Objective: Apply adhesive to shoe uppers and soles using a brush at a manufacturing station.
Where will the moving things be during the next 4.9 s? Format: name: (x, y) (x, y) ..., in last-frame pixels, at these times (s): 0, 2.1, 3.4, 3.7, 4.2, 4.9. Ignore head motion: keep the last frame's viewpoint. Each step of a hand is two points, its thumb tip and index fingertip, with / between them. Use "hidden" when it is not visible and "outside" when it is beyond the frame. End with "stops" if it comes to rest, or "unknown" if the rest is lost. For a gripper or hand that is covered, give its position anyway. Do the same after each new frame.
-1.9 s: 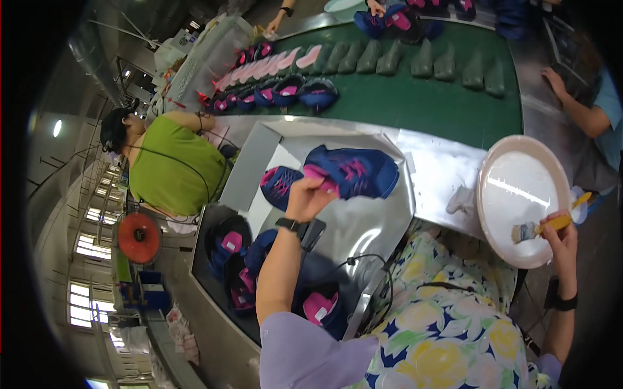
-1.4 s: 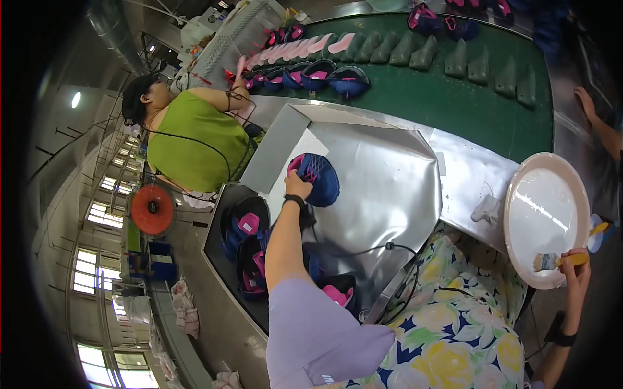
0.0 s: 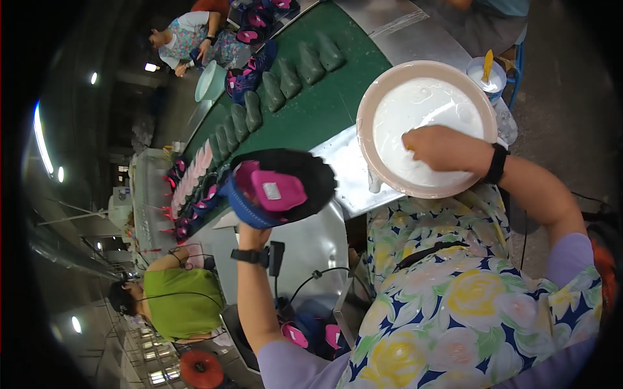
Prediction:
yellow-handled glue brush: (409, 142) (384, 117) (452, 122) (442, 106) (434, 123) (462, 129)
navy and pink shoe upper: (279, 188) hidden (251, 170) (229, 173) stops
navy and pink shoe upper: hidden hidden (288, 315) (288, 315) (297, 316) (296, 231)
right hand: (416, 154)/(414, 146) (384, 133)/(383, 118) (463, 123)/(460, 111) (446, 98)/(443, 92) (442, 119)/(435, 109) (467, 125)/(464, 115)

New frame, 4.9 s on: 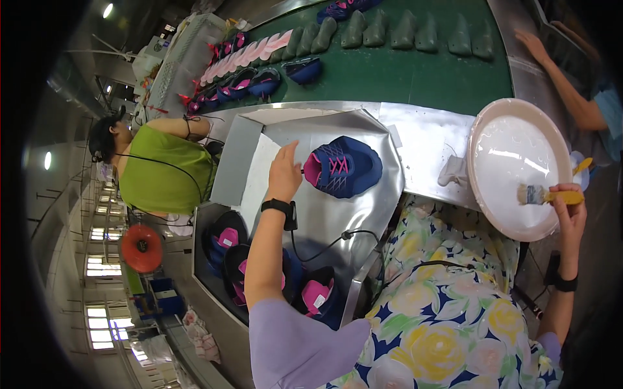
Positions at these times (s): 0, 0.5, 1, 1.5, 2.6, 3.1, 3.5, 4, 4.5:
yellow-handled glue brush: (550, 196) (515, 169) (548, 152) (542, 150) (554, 155) (525, 143) (540, 145) (538, 165) (536, 173)
navy and pink shoe upper: (343, 167) (359, 185) (411, 143) (464, 119) (436, 150) (453, 174) (442, 169) (434, 151) (428, 148)
left hand: (307, 160)/(302, 147) (337, 205)/(362, 193) (397, 110)/(404, 92) (457, 95)/(450, 74) (425, 100)/(424, 84) (438, 132)/(439, 113) (422, 112)/(423, 95) (407, 109)/(408, 93) (400, 88)/(401, 76)
right hand: (556, 197)/(557, 188) (514, 173)/(517, 168) (546, 157)/(548, 149) (539, 147)/(545, 148) (553, 160)/(559, 151) (518, 156)/(527, 143) (534, 158)/(543, 148) (534, 170)/(540, 158) (533, 175)/(538, 167)

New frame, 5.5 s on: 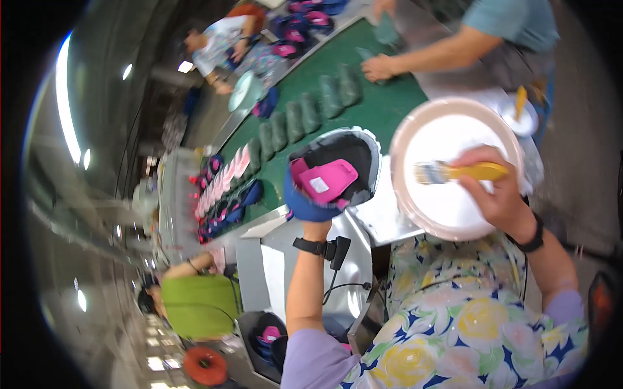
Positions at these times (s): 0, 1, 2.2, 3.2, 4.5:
yellow-handled glue brush: (459, 172) (473, 138) (492, 168) (487, 164) (425, 193)
navy and pink shoe upper: (331, 175) (252, 192) stops
navy and pink shoe upper: hidden hidden (262, 336) (287, 260) (245, 248)
left hand: (325, 181)/(304, 164) (275, 299)/(262, 304) (297, 351)/(284, 340) (308, 279)/(295, 257) (228, 267)/(227, 258)
right hand: (462, 180)/(465, 166) (481, 126)/(475, 121) (507, 158)/(500, 150) (494, 159)/(492, 149) (427, 199)/(427, 189)

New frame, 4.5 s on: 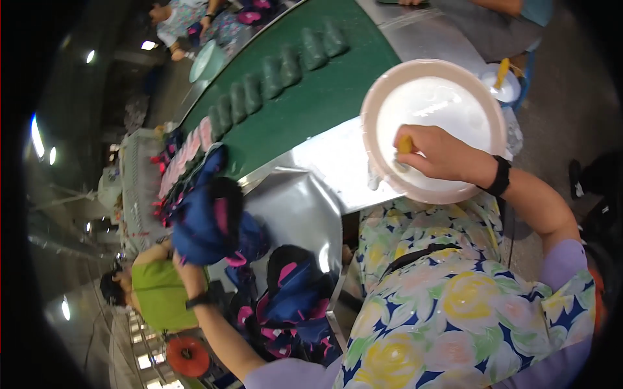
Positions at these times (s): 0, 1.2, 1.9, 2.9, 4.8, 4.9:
yellow-handled glue brush: (403, 152) (438, 86) (422, 117) (428, 110) (438, 107) (443, 107)
navy and pink shoe upper: (208, 222) (395, 134) (399, 96) (422, 149) (193, 171) (209, 169)
left hand: (192, 245)/(190, 235) (304, 143)/(305, 130) (306, 134)/(302, 123) (314, 146)/(325, 132) (223, 196)/(226, 200) (234, 172)/(238, 170)
right hand: (405, 158)/(405, 148) (440, 94)/(440, 84) (417, 113)/(426, 113) (427, 128)/(428, 111) (445, 100)/(445, 94) (450, 101)/(449, 92)

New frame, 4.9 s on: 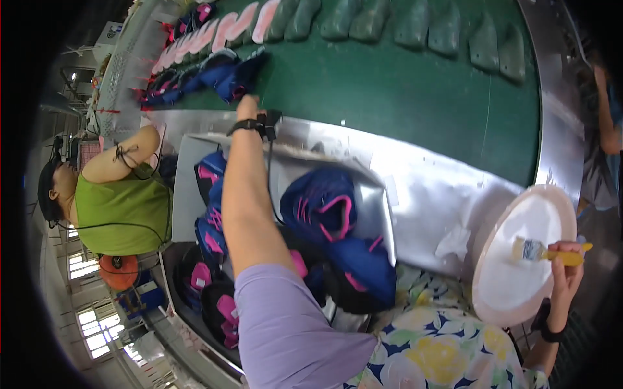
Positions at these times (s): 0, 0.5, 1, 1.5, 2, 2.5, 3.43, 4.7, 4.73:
yellow-handled glue brush: (548, 254) (538, 276) (530, 299) (500, 269) (574, 269) (576, 265) (554, 285) (529, 299) (532, 293)
navy and pink shoe upper: (362, 272) (362, 272) (396, 228) (411, 211) (501, 270) (502, 250) (517, 216) (465, 284) (464, 284)
left hand: (258, 98)/(262, 98) (337, 251)/(364, 229) (364, 251)/(375, 243) (384, 184)/(404, 153) (495, 232)/(506, 171) (485, 221)/(492, 161) (507, 194)/(512, 133) (463, 240)/(471, 194) (461, 240)/(469, 194)
right hand: (557, 258)/(560, 249) (544, 279)/(547, 269) (532, 302)/(538, 295) (497, 276)/(502, 267) (567, 278)/(575, 266) (573, 269)/(579, 262) (555, 289)/(558, 276) (522, 305)/(529, 300) (523, 301)/(532, 295)

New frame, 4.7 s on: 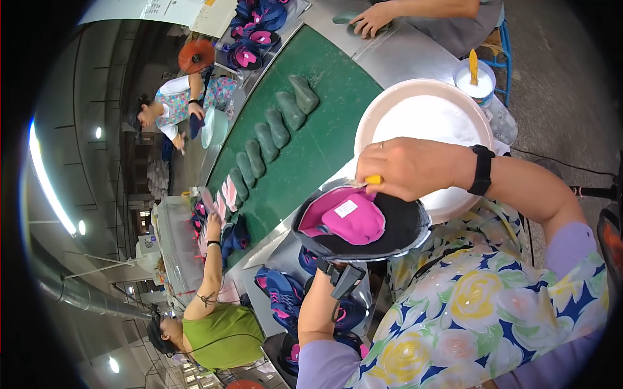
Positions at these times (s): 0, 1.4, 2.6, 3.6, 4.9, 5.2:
yellow-handled glue brush: (368, 181) (398, 170) (414, 137) (374, 138) (379, 167) (360, 188)
navy and pink shoe upper: (361, 222) (333, 209) (246, 223) stops
navy and pink shoe upper: (317, 254) (317, 254) (317, 254) (332, 205) (353, 229) (367, 231)
left hand: (319, 206)/(303, 187) (292, 194)/(289, 176) (292, 232)/(292, 225) (301, 198)/(297, 176) (323, 197)/(328, 178) (346, 207)/(351, 185)
right hand: (373, 191)/(369, 182) (398, 177)/(396, 164) (415, 131)/(412, 124) (379, 144)/(379, 131) (384, 184)/(380, 170) (372, 197)/(368, 192)

